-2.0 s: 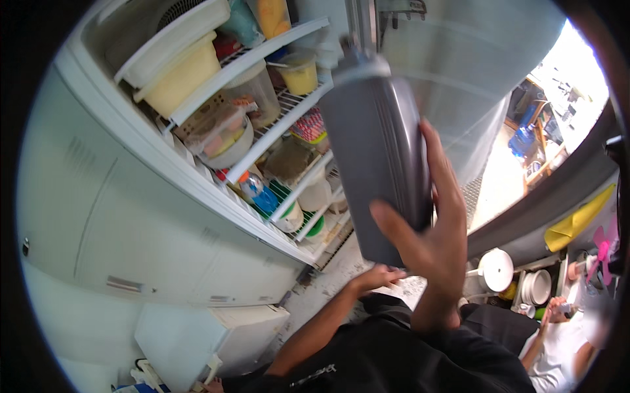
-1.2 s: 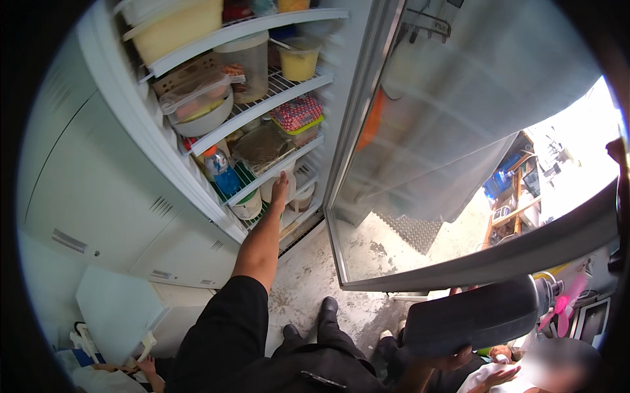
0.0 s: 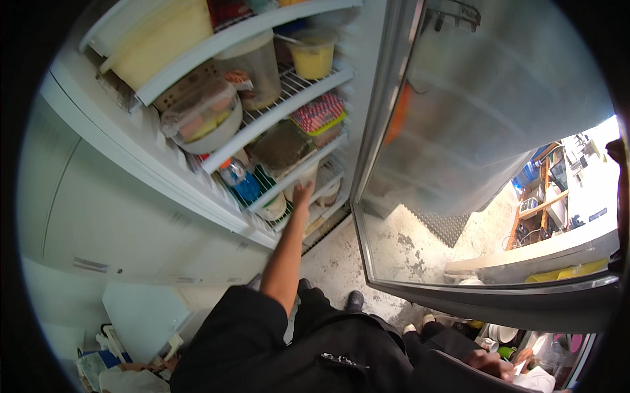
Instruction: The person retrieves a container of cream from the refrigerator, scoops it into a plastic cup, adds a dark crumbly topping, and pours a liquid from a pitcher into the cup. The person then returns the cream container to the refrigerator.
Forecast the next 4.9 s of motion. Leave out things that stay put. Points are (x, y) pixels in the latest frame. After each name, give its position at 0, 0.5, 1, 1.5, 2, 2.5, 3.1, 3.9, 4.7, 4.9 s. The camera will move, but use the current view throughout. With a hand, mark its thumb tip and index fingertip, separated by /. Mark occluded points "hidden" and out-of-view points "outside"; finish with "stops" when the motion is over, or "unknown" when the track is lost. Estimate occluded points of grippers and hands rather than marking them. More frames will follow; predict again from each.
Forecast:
dark grey squeeze bottle: (455, 377) (218, 278) (154, 315) (146, 301) (146, 301) (146, 301) (146, 301) (146, 301) (146, 301) (352, 320)
white lidded pitcher: (301, 183) (301, 183) (301, 183) (301, 184) (313, 179) (318, 179) (318, 181) (380, 257) (445, 334) (479, 312)
left hand: (312, 181)/(307, 183) (229, 286)/(226, 265) (151, 310)/(148, 323) (182, 311)/(182, 308) (286, 196)/(284, 185) (282, 205)/(283, 193) (283, 204)/(284, 188) (252, 260)/(256, 251) (219, 308)/(197, 278) (347, 339)/(370, 311)
right hand: (455, 327)/(481, 295) (307, 235)/(301, 213) (318, 182)/(309, 188) (304, 178)/(303, 193) (303, 181)/(303, 191) (314, 177)/(313, 190) (331, 189)/(330, 201) (413, 278)/(408, 271) (457, 362)/(444, 367) (486, 339)/(473, 350)

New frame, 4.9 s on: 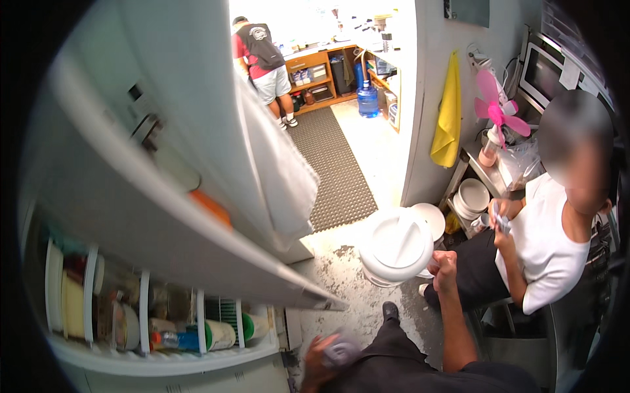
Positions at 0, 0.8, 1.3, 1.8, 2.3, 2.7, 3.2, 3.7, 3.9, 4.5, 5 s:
dark grey squeeze bottle: (340, 352) hidden hidden (252, 131) (212, 170) hidden hidden hidden hidden hidden (208, 145)
white lidded pitcher: (396, 248) (338, 136) (292, 109) (248, 95) (236, 92) (231, 87) stops
clear plastic shaker cup: hidden hidden hidden hidden hidden hidden hidden hidden hidden (265, 55) (263, 35)
left hand: (346, 367)/(329, 339) (317, 322)/(281, 331) (300, 211)/(275, 217) (260, 130)/(244, 137) (212, 165)/(204, 175) (226, 155)/(228, 161) (238, 93)/(234, 94) (224, 97)/(223, 101) (222, 101)/(220, 102) (245, 95)/(244, 101) (237, 93)/(232, 99)
right hand: (434, 250)/(437, 268) (368, 136)/(371, 145) (313, 104)/(317, 109) (264, 84)/(268, 86) (247, 85)/(250, 88) (239, 83)/(242, 86) (244, 92)/(244, 95) (301, 66)/(300, 66) (294, 49)/(293, 49) (264, 56)/(263, 57) (268, 39)/(267, 39)

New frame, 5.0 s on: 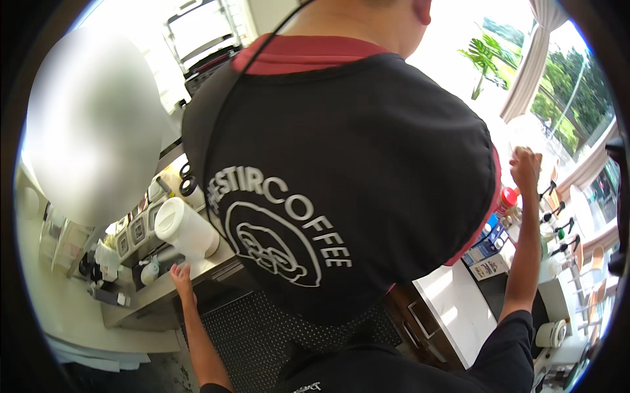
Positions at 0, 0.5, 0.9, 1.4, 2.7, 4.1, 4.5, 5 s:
clear plastic shaker cup: (525, 136) (274, 281) (144, 326) (117, 314) (104, 305) (156, 129) (158, 144) (129, 214)
clear plastic shaker lid: hidden hidden (129, 311) (126, 277) (120, 278) stops
small clear measuring jigger: hidden hidden hidden (115, 315) (132, 293) hidden hidden (131, 293)
left hand: (187, 264)/(177, 262) (201, 310)/(189, 285) (167, 334)/(153, 311) (134, 319)/(119, 313) (109, 314)/(111, 298) (155, 127)/(155, 113) (158, 144)/(158, 127) (139, 227)/(133, 207)
right hand: (520, 164)/(520, 163) outside (149, 318)/(145, 315) (135, 282)/(134, 282) (141, 298)/(138, 291) (120, 64)/(123, 54) (172, 178)/(172, 175) (210, 244)/(211, 264)

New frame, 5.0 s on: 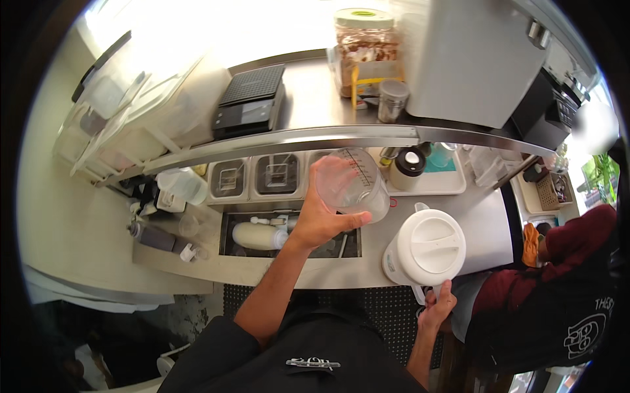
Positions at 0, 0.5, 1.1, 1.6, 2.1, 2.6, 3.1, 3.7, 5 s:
white lidded pitcher: (425, 249) (306, 271) (244, 307) (248, 297) (209, 269) (201, 262) (195, 261) stops
clear plastic shaker cup: (352, 185) (197, 267) (174, 259) (174, 259) (219, 252) (218, 258) stops
left hand: (365, 221)/(336, 161) (218, 271)/(193, 259) (210, 308)/(213, 304) (198, 309)/(193, 298) (227, 272)/(205, 247) (222, 276)/(208, 250) stops
right hand: (448, 279)/(434, 300) (355, 278)/(349, 294) (269, 314)/(274, 328) (268, 316)/(274, 329) (197, 260)/(227, 272) (179, 252)/(209, 257) (169, 251)/(199, 251) stops

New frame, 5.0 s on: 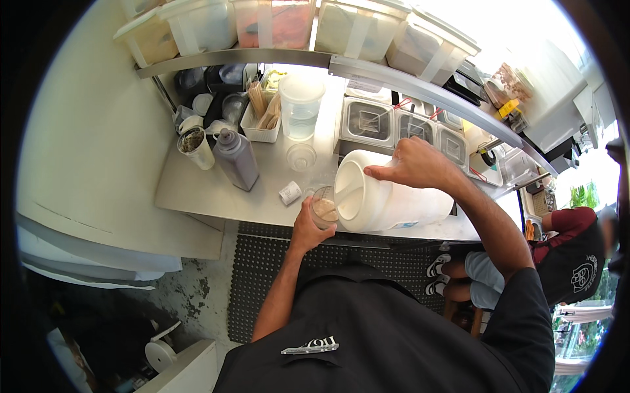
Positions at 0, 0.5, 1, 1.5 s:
white lidded pitcher: (390, 192) (392, 193) (390, 191) (433, 207)
clear plastic shaker cup: (324, 207) (324, 206) (324, 206) (354, 192)
left hand: (334, 227)/(312, 196) (334, 226)/(314, 195) (334, 225)/(315, 195) (372, 218)/(357, 183)
right hand: (368, 173)/(408, 177) (374, 171)/(413, 179) (380, 171)/(416, 180) (477, 205)/(465, 221)

